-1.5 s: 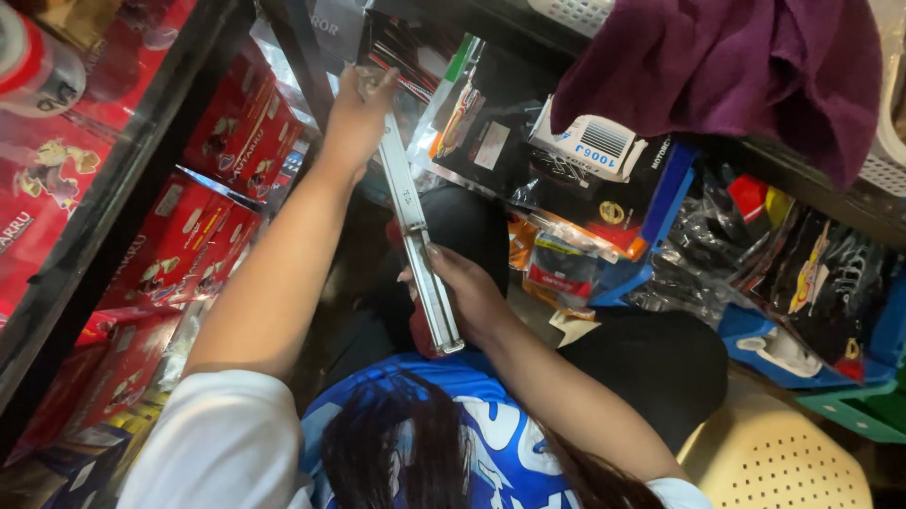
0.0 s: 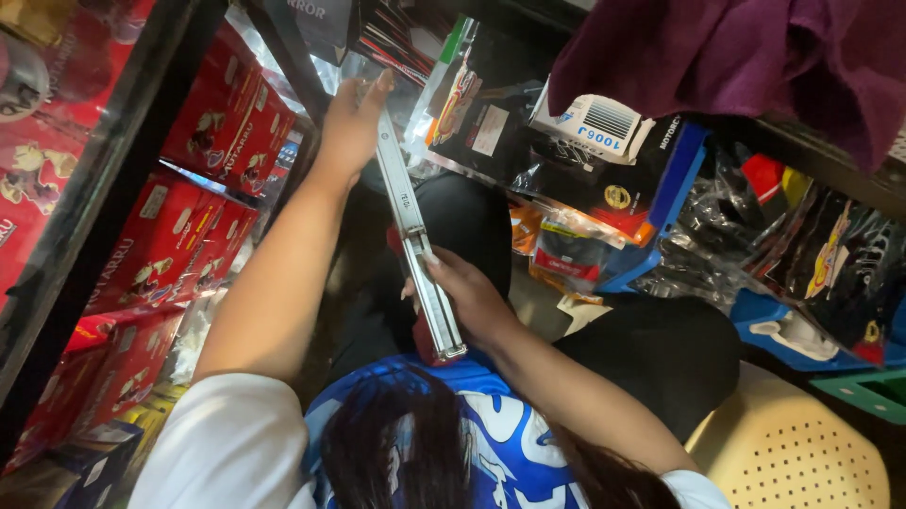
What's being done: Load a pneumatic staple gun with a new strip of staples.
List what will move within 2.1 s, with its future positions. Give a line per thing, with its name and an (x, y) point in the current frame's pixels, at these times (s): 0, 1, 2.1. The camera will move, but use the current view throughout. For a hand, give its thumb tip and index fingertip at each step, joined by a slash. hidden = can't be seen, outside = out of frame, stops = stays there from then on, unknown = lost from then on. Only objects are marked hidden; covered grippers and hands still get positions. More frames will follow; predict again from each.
red and silver pneumatic staple gun: (416, 246) (423, 253) (441, 251)
left hand: (388, 74)/(386, 86) (392, 55)/(383, 58) (358, 72)/(357, 66)
right hand: (431, 258)/(409, 254) (441, 264)/(415, 265) (463, 240)/(423, 268)

